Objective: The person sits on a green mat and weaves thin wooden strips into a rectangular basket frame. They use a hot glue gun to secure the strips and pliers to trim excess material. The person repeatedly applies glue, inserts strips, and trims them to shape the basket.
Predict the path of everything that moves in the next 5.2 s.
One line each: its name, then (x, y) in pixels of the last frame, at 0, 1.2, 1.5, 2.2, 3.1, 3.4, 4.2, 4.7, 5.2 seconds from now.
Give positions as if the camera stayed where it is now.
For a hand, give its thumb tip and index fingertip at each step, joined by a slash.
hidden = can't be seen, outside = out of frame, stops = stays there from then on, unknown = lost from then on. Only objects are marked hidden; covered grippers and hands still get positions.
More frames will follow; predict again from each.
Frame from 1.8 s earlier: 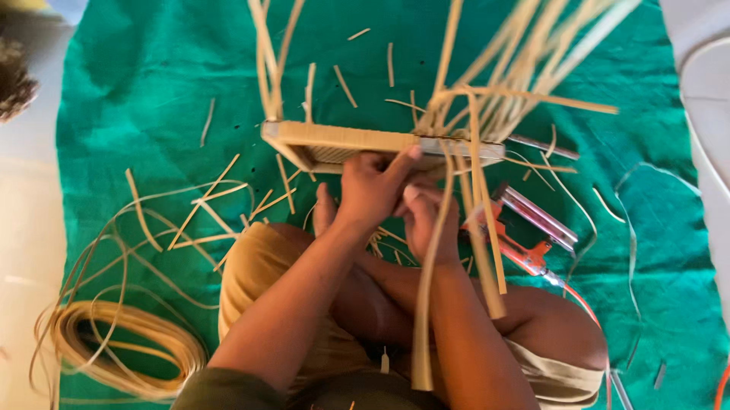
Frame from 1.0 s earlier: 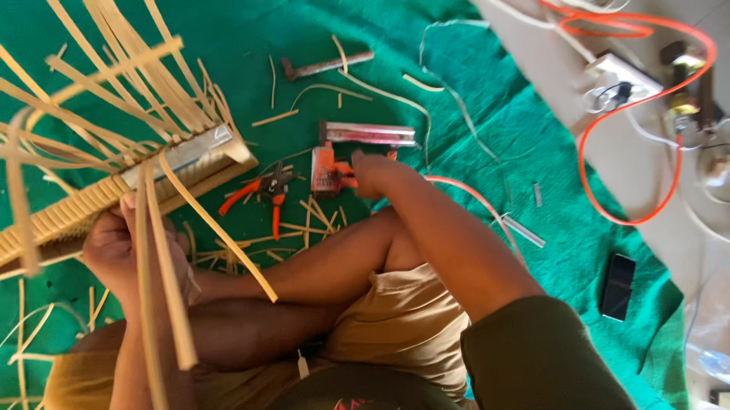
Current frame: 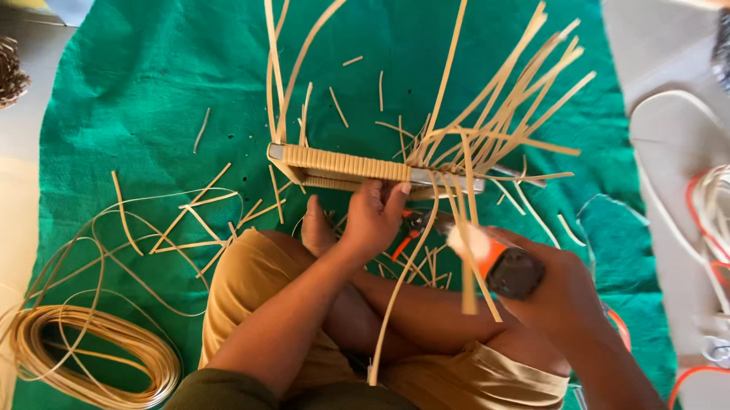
rectangular woven basket frame: (374, 172) (380, 181) (378, 177) (368, 175) (356, 172) (373, 178) (379, 154) (376, 160) (366, 176)
orange pneumatic staple gun: (493, 257) (474, 180) (463, 171) (489, 243) (503, 243) stops
orange-handled cutting pliers: (413, 231) (413, 231) (413, 231) (413, 231) (408, 221) (406, 226) (398, 250) (401, 243) (421, 279)
left hand: (404, 188)/(400, 196) (405, 199)/(407, 193) (405, 191)/(402, 196) (390, 172)/(399, 178) (369, 172)/(356, 207) (393, 188)/(375, 180) (417, 142)/(390, 148) (417, 138)/(391, 144) (380, 185)/(377, 171)
right hand: (493, 280)/(487, 232) (475, 216)/(482, 198) (456, 196)/(484, 193) (475, 249)/(479, 236) (405, 239)/(409, 231) (416, 222)/(416, 222) (421, 236)/(385, 221) (422, 217)/(385, 219) (449, 259)/(422, 256)

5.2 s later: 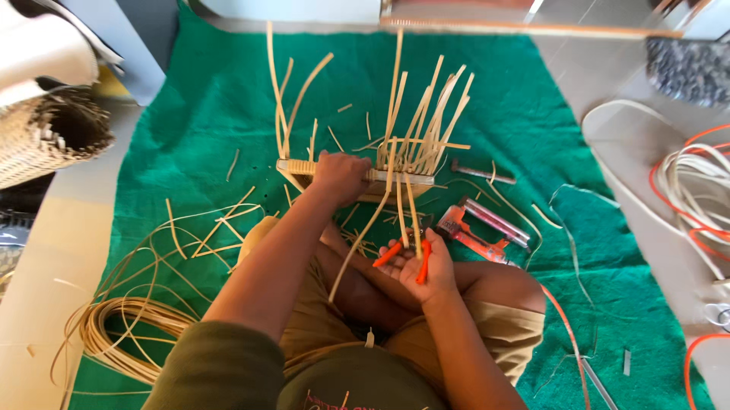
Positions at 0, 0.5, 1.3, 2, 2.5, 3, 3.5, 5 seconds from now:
rectangular woven basket frame: (356, 177) (352, 173) (353, 183) (358, 159) (356, 158) (360, 171) (360, 170) (355, 202)
orange-handled cutting pliers: (408, 253) (425, 266) (423, 261) (400, 222) (403, 225) stops
left hand: (367, 182)/(363, 172) (369, 178)/(365, 157) (372, 190)/(368, 175) (376, 169)/(374, 157) (374, 162)/(378, 163) (373, 164)/(377, 155) (379, 176)/(370, 150) (382, 204)/(367, 203)
right hand: (428, 232)/(406, 233) (449, 245)/(418, 244) (440, 236)/(419, 241) (408, 220)/(407, 225) (398, 185)/(380, 193) (385, 183)/(377, 189) (388, 163)/(395, 149) (390, 148)/(368, 158)

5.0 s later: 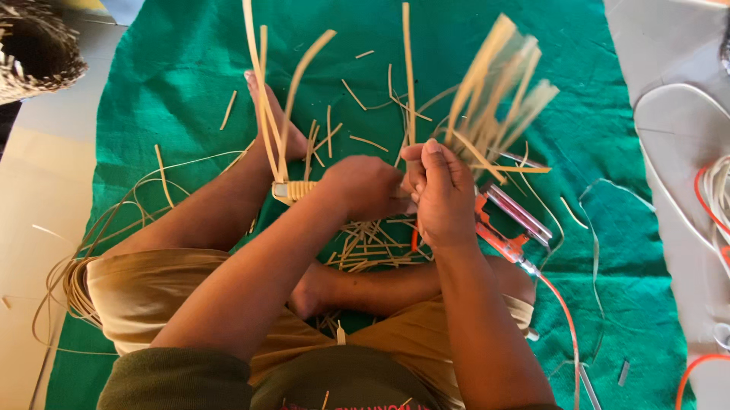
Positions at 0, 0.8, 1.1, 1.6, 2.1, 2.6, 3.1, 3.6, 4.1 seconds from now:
rectangular woven basket frame: (376, 194) (388, 196) (386, 193) (385, 184) (387, 174) (381, 198) (379, 214) (380, 214) (383, 205)
left hand: (408, 202)/(389, 195) (417, 203)/(395, 195) (415, 200)/(397, 193) (407, 189)/(392, 180) (416, 178)/(412, 162) (415, 201)/(412, 184) (412, 217)/(409, 197) (411, 216)/(405, 196) (414, 207)/(416, 189)
right hand: (433, 142)/(402, 149) (448, 143)/(418, 161) (445, 132)/(419, 155) (430, 216)/(411, 240) (409, 203)/(403, 224) (405, 205)/(388, 213) (398, 242)/(385, 241) (402, 223)/(396, 233) (424, 217)/(406, 230)

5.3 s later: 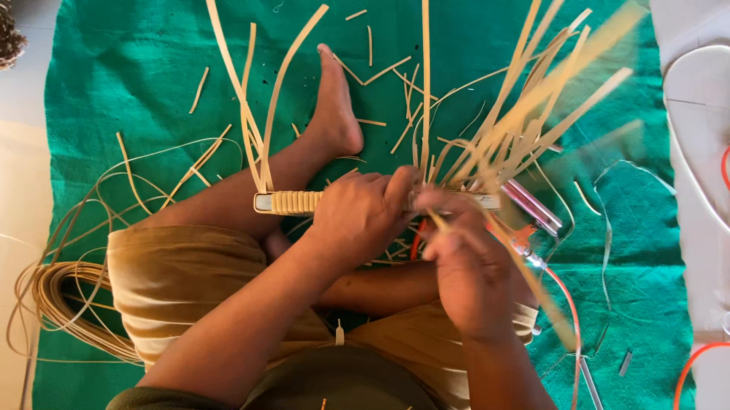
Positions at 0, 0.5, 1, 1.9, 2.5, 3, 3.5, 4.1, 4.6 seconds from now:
rectangular woven basket frame: (376, 203) (378, 194) (374, 207) (381, 202) (381, 219) (380, 217) (380, 217) (374, 206) (360, 212)
orange pneumatic staple gun: (522, 216) (522, 216) (522, 216) (509, 206) (538, 257) (514, 227) (512, 230) (556, 234) (543, 220)
left hand: (412, 201)/(409, 182) (404, 212)/(402, 176) (415, 218)/(410, 230) (414, 213)/(415, 233) (416, 234)/(424, 238) (417, 235)/(429, 233) (417, 235)/(430, 224) (414, 223)/(420, 234) (408, 238)/(405, 243)
right hand: (447, 239)/(427, 261) (414, 227)/(408, 260) (421, 243)/(413, 270) (480, 232)/(508, 216) (524, 297)/(516, 242) (509, 261)/(477, 226) (508, 257)/(494, 240) (548, 281)/(575, 258) (521, 226)/(518, 203)

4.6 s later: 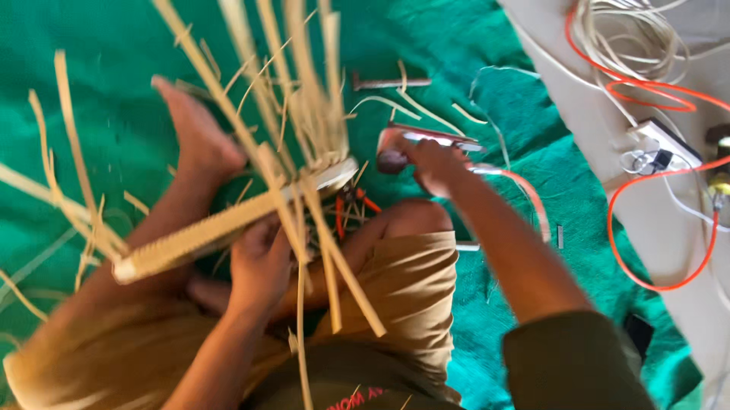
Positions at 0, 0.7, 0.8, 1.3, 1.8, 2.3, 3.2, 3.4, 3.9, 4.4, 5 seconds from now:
rectangular woven basket frame: (236, 222) (248, 224) (253, 221) (228, 206) (235, 210) (237, 210) (223, 216) (237, 215) (235, 208) (228, 205) (257, 217)
orange-handled cutting pliers: (350, 202) (350, 202) (341, 206) (375, 167) (292, 270) (279, 246) (266, 241) stops
left hand: (294, 224)/(298, 229) (275, 225)/(259, 202) (285, 218)/(267, 196) (293, 216)/(260, 185) (281, 184)/(266, 131) (269, 178)/(266, 131) (259, 213)/(229, 205) (268, 186)/(249, 168) (263, 171)/(241, 152) (275, 208)/(274, 203) (301, 212)/(280, 217)
right hand: (406, 165)/(399, 145) (353, 190)/(361, 191) (356, 191)/(360, 192) (393, 163)/(395, 151) (344, 260)/(310, 245) (322, 228)/(287, 249) (313, 241)/(301, 234) (306, 230)/(297, 224) (311, 215)/(295, 222) (301, 224)/(291, 240) (300, 169)/(259, 196)

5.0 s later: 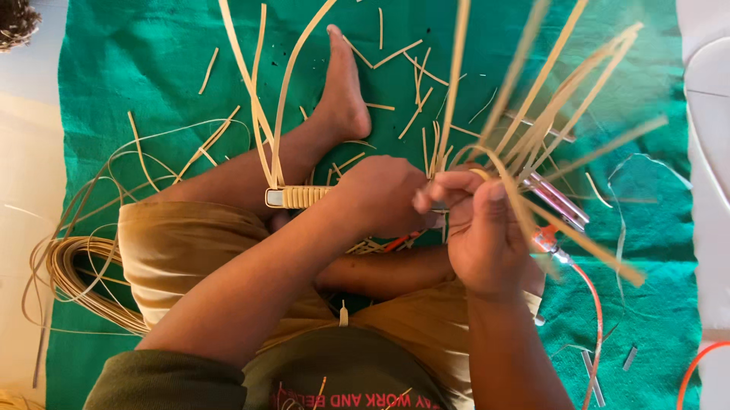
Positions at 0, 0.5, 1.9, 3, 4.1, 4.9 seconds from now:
rectangular woven basket frame: (390, 197) (388, 185) (386, 173) (389, 176) stops
left hand: (435, 214)/(408, 208) (416, 192)/(413, 194) (431, 187)/(432, 167) (433, 189)/(441, 159) (435, 186)/(431, 177) (434, 187)/(431, 176)
right hand: (503, 186)/(431, 187) (464, 202)/(436, 234) (400, 212)/(408, 195) (421, 194)/(402, 201) (454, 196)/(431, 211) (461, 223)/(438, 228)

